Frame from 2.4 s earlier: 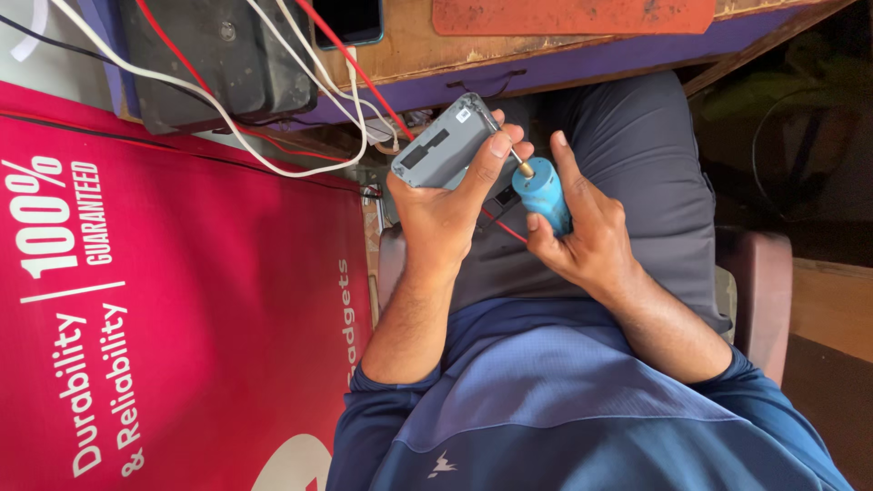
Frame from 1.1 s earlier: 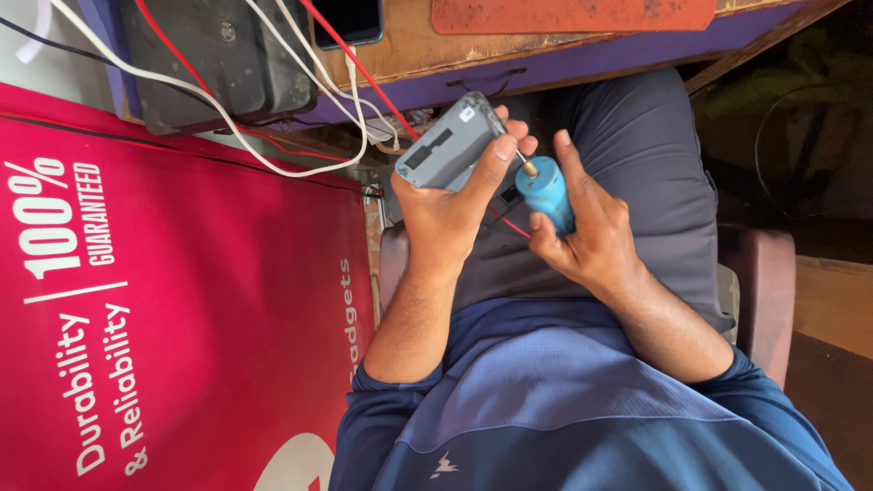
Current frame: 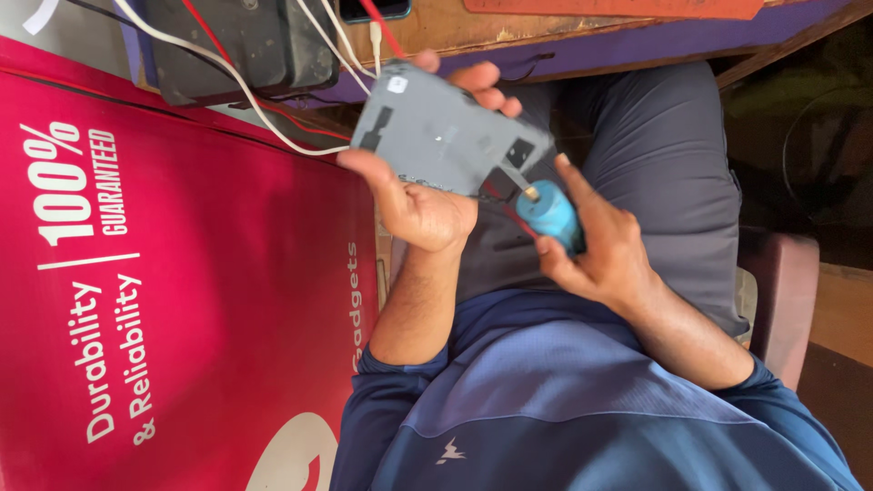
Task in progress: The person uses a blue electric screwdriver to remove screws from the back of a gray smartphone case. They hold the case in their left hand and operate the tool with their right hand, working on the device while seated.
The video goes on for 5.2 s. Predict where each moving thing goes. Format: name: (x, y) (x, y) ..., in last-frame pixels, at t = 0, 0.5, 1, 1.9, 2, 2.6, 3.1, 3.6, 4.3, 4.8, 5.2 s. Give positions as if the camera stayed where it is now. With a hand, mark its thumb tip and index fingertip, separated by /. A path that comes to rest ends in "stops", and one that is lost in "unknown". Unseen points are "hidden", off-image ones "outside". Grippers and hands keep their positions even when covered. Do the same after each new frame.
gray smartphone back cover: (447, 132) (608, 123) (471, 88) (393, 109) (389, 114) (385, 119) (380, 128) (379, 129) (384, 127) (385, 122) (389, 129)
blue electric screwdriver: (550, 215) (720, 135) (682, 135) (568, 206) (567, 205) (573, 200) (578, 203) stops
left hand: (330, 166)/(428, 70) (536, 166)/(544, 167) (536, 154)/(542, 104) (516, 138)/(494, 93) (514, 136)/(496, 97) (515, 137)/(491, 107) (511, 143)/(489, 110) (511, 142)/(491, 111) (514, 146)/(497, 115) stops
right hand: (546, 239)/(572, 164) (670, 133)/(683, 119) (712, 134)/(658, 75) (559, 224)/(579, 181) (557, 222)/(580, 181) (560, 216)/(588, 174) (564, 217)/(591, 179) stops

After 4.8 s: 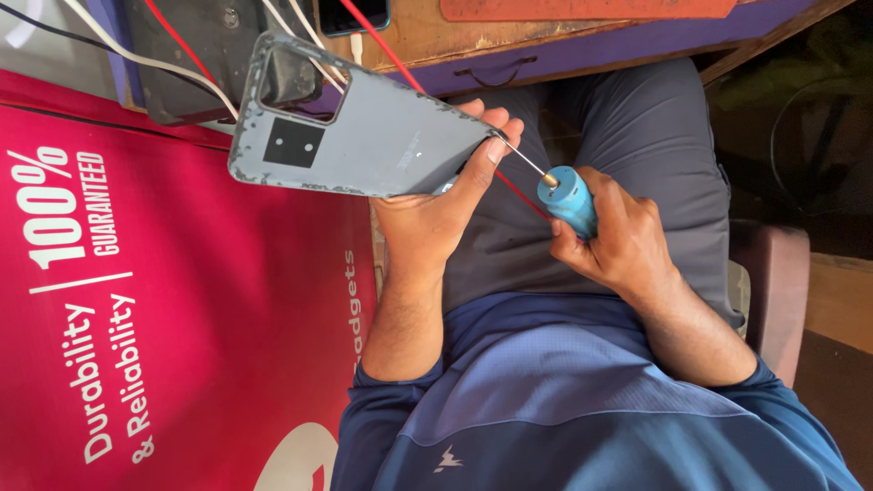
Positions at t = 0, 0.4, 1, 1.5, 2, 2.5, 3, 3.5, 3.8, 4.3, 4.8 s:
gray smartphone back cover: (363, 127) (368, 134) (368, 133) (361, 129) (368, 135) (372, 157) (374, 170) (377, 163) (378, 131) (384, 122) (381, 116)

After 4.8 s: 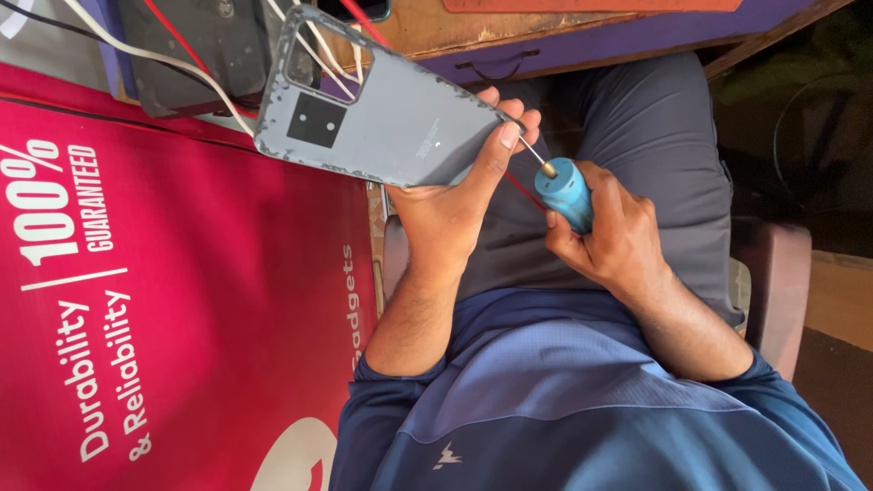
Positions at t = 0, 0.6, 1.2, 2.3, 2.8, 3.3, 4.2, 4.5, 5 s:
gray smartphone back cover: (382, 112) (383, 121) (382, 114) (396, 100) (402, 98) (400, 95) (398, 99) (396, 98) (408, 96)

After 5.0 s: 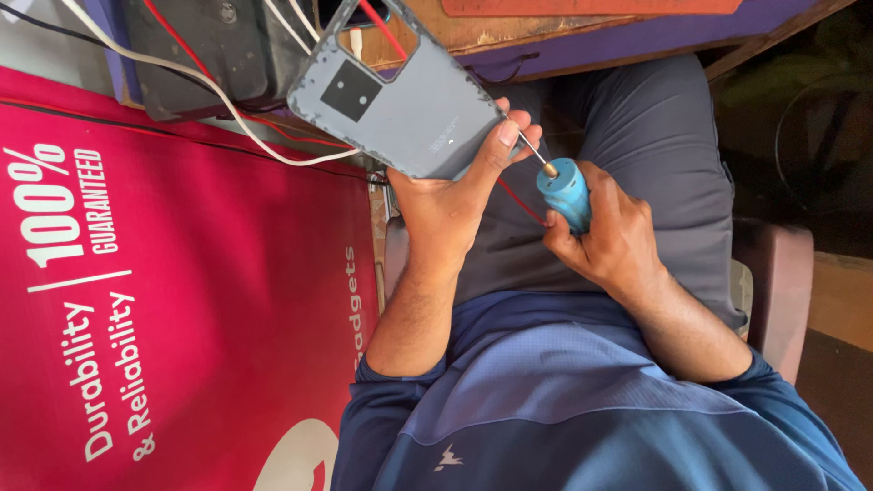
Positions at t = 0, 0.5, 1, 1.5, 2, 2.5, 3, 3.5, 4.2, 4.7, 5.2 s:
gray smartphone back cover: (405, 97) (406, 96) (408, 95) (411, 93) (423, 101) (425, 93) (422, 95) (419, 98) (419, 98) (422, 97) (428, 98)

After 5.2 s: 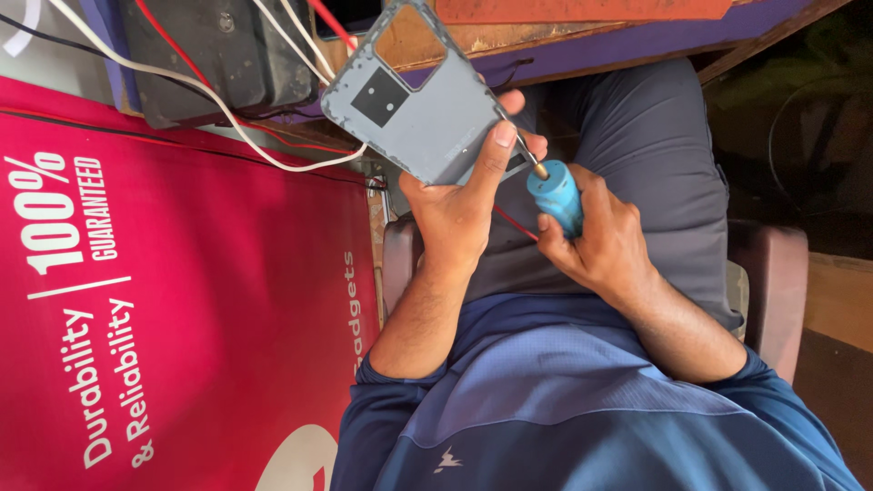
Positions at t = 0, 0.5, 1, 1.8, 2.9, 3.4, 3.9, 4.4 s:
gray smartphone back cover: (424, 104) (429, 99) (428, 96) (491, 93) (557, 109) (553, 107) stops
blue electric screwdriver: (555, 196) (555, 193) (555, 194) (563, 209) (582, 224) stops
left hand: (506, 126)/(495, 102) (513, 131)/(498, 103) (512, 130)/(497, 103) (553, 139)/(551, 120) (607, 161)/(606, 142) (602, 154)/(599, 141) (598, 149)/(595, 141) (600, 146)/(598, 142)
right hand: (545, 217)/(570, 167) (544, 211)/(568, 163) (544, 211)/(568, 162) (548, 225)/(575, 185) (568, 242)/(600, 201) stops

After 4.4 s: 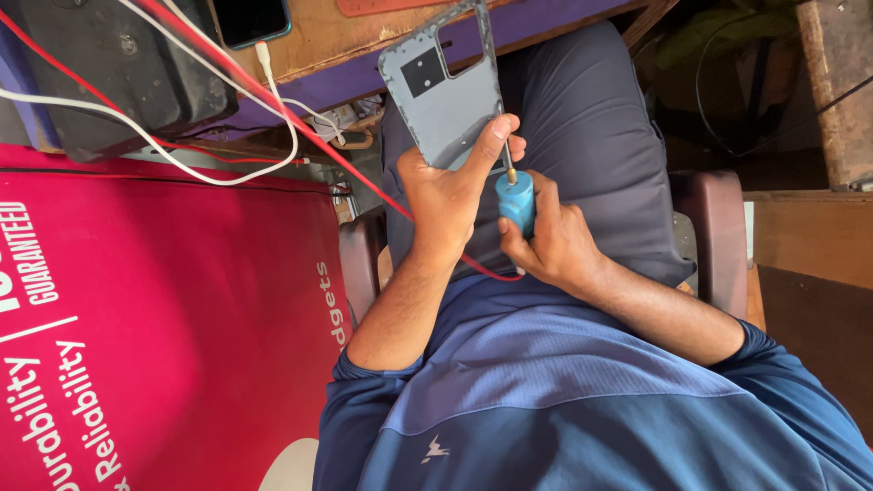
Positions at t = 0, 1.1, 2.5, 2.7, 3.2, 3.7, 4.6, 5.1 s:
gray smartphone back cover: (446, 87) (451, 89) (435, 103) (427, 107) (424, 108) (425, 109) (430, 107) (434, 106)
left hand: (501, 122)/(501, 118) (503, 126)/(506, 118) (499, 138)/(496, 95) (497, 129)/(491, 105) (490, 126)/(485, 105) (493, 128)/(486, 106) (495, 128)/(490, 108) (500, 129)/(495, 108)

